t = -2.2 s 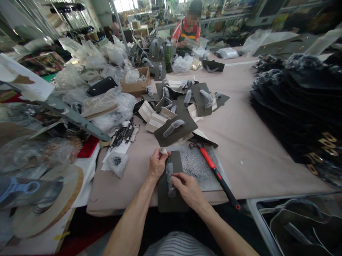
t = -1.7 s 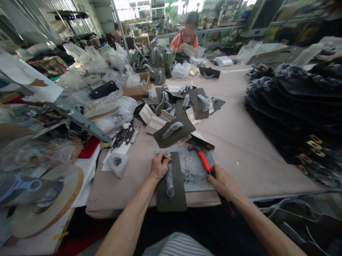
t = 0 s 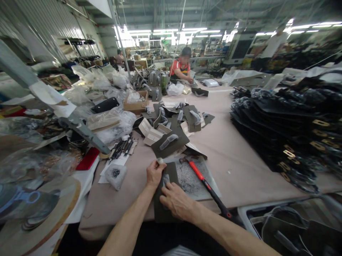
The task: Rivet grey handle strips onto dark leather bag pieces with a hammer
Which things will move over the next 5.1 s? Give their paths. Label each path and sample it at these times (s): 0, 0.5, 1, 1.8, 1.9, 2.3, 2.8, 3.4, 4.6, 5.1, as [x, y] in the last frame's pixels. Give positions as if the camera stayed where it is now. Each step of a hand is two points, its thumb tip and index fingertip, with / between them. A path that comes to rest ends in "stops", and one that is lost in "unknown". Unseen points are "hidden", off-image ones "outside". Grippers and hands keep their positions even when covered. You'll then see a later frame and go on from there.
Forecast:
claw hammer with red and black handle: [204, 181] [204, 181] [204, 181] [204, 181] [204, 181] [205, 182] [200, 174] [196, 179] [201, 180] [201, 180]
metal rivet setting punch: [160, 162] [142, 150] [161, 166] [163, 168] [164, 169] [167, 170] [168, 171] [168, 171] [155, 164] [158, 165]
dark leather piece with grey handle: [167, 191] [172, 195] [172, 197] [171, 196] [171, 196] [174, 199] [174, 199] [174, 198] [193, 136] [213, 102]
left hand: [164, 163]/[163, 163] [148, 151]/[143, 146] [166, 168]/[165, 165] [168, 170]/[166, 167] [168, 171]/[167, 168] [169, 174]/[170, 171] [170, 174]/[171, 171] [170, 174]/[171, 172] [161, 164]/[158, 163] [162, 165]/[160, 164]
right hand: [167, 203]/[164, 202] [164, 179]/[168, 174] [168, 187]/[168, 183] [168, 187]/[168, 182] [168, 187]/[167, 182] [201, 181]/[202, 179] [198, 172]/[202, 181] [193, 180]/[197, 187] [203, 121]/[204, 120] [188, 147]/[191, 143]

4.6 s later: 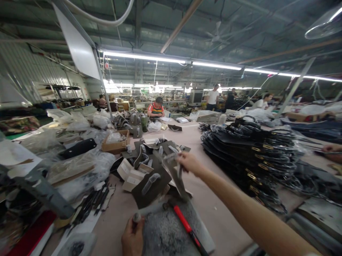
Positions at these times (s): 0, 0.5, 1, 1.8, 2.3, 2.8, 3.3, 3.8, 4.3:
claw hammer with red and black handle: [190, 230] [190, 230] [190, 230] [190, 230] [190, 230] [190, 230] [191, 237] [192, 239] [188, 210]
metal rivet setting punch: [136, 220] [140, 221] [140, 220] [145, 220] [147, 220] [148, 220] [152, 221] [153, 225] [154, 224]
dark leather piece with grey handle: [175, 173] [187, 138] stops
dark leather piece with grey handle: [182, 191] [180, 191] [181, 185] outside outside outside outside stops
left hand: [143, 218]/[140, 217] [144, 220]/[143, 218] [144, 220]/[143, 218] [150, 220]/[148, 217] [153, 220]/[151, 217] [154, 221]/[153, 219] [155, 225]/[155, 221] [156, 229]/[157, 225] [156, 229]/[158, 224]
right hand: [178, 160]/[179, 159] [172, 187]/[174, 182] [181, 182]/[181, 185] outside/[174, 242] outside/[156, 252] outside/[156, 248] [178, 237]/[180, 224] [185, 228]/[189, 241] [184, 213]/[190, 223]

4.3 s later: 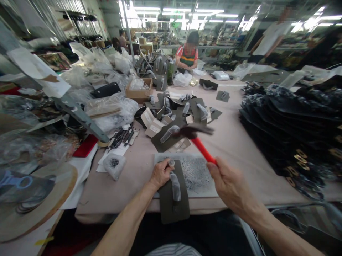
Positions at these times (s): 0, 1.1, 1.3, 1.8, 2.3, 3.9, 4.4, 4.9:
claw hammer with red and black handle: [215, 165] [205, 178] [205, 178] [205, 178] [206, 179] [197, 172] [208, 175] [208, 175]
metal rivet setting punch: [171, 164] [156, 153] [143, 138] [158, 159] [158, 160] [161, 163] [155, 157] [150, 152]
dark leather piece with grey handle: [174, 191] [168, 191] [170, 191] [167, 188] [167, 190] [166, 180] hidden hidden
left hand: [172, 168]/[174, 165] [161, 151]/[161, 153] [153, 142]/[150, 140] [163, 159]/[161, 156] [163, 161]/[162, 159] [165, 164]/[165, 161] unknown
right hand: [209, 166]/[211, 174] [173, 190]/[171, 189] [173, 177]/[173, 175] [162, 180]/[167, 172] [203, 175]/[208, 173] [196, 172]/[196, 175] unknown

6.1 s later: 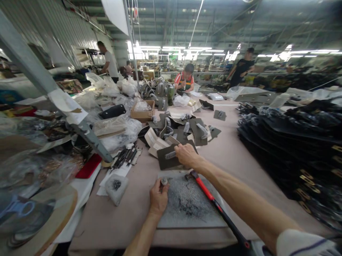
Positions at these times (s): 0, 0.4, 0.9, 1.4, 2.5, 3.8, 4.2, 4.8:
claw hammer with red and black handle: [212, 199] [212, 199] [212, 199] [212, 199] [203, 195] [221, 205] stops
metal rivet setting punch: [164, 183] [149, 182] [163, 177] [167, 178] [171, 182] hidden [158, 165] [166, 182]
dark leather piece with grey handle: [175, 155] [177, 209] [175, 212] [176, 212] [176, 215] hidden [177, 215] [176, 219]
left hand: [168, 184]/[167, 182] [157, 180]/[154, 178] [170, 177]/[167, 175] [172, 180]/[170, 177] [173, 185]/[175, 184] unknown
right hand: [177, 154]/[177, 153] [177, 201]/[177, 192] [173, 213]/[174, 210] [175, 211]/[177, 210] [201, 192]/[206, 199] unknown

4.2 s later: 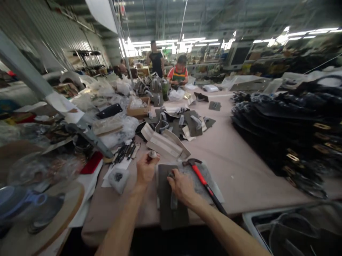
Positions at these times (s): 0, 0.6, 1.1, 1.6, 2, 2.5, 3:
claw hammer with red and black handle: [205, 185] [205, 185] [205, 185] [205, 185] [205, 185] [207, 186] [191, 177]
metal rivet setting punch: [152, 155] [162, 170] [163, 173] [164, 173] [165, 173] [169, 176] [168, 175]
dark leather piece with grey handle: [173, 196] [172, 201] [173, 201] [173, 201] [173, 201] [176, 203] [176, 203]
left hand: [158, 156]/[156, 154] [167, 172]/[166, 169] [168, 174]/[166, 172] [168, 174]/[167, 173] [169, 175]/[168, 173] [171, 179]/[173, 176] [170, 179]/[172, 176]
right hand: [169, 178]/[171, 173] [170, 192]/[169, 186] [170, 196]/[171, 190] [170, 198]/[171, 191] [169, 199]/[171, 191] [208, 189]/[208, 188] [193, 178]/[198, 185]

